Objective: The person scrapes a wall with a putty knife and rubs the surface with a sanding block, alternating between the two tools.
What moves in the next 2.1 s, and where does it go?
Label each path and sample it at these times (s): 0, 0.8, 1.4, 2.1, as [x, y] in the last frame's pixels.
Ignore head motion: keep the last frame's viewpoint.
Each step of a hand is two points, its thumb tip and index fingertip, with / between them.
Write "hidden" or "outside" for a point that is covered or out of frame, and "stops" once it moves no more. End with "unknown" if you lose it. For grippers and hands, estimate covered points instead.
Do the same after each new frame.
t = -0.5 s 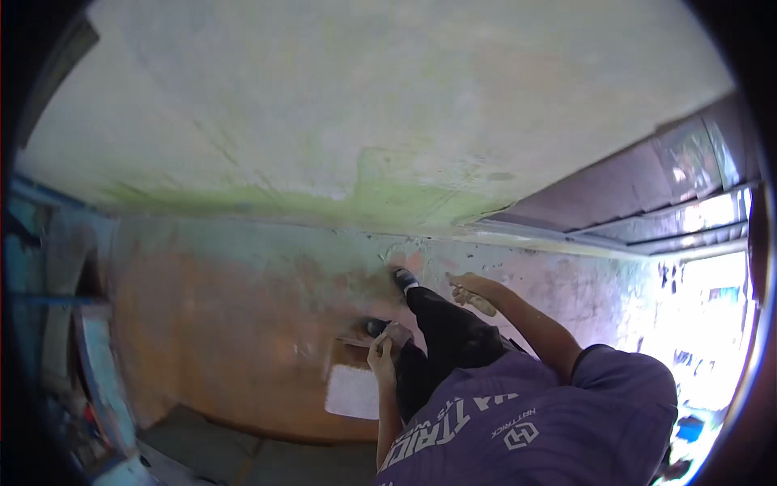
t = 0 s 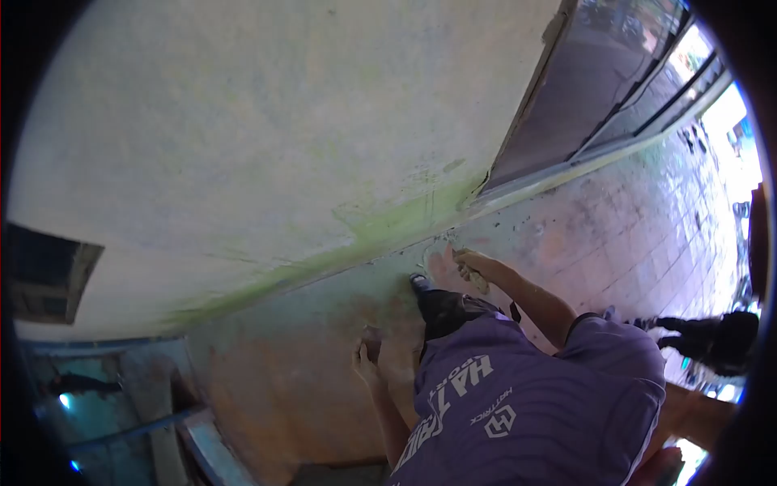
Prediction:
putty knife with wooden handle: [471, 273] [364, 285] [346, 256] [335, 266]
pinkish sanding block: [371, 344] [266, 276] [252, 306] [294, 297]
left hand: [361, 345]/[360, 338] [267, 282]/[248, 267] [251, 311]/[250, 306] [290, 304]/[292, 297]
right hand: [454, 260]/[452, 258] [363, 262]/[369, 251] [352, 242]/[359, 234] [338, 254]/[344, 251]

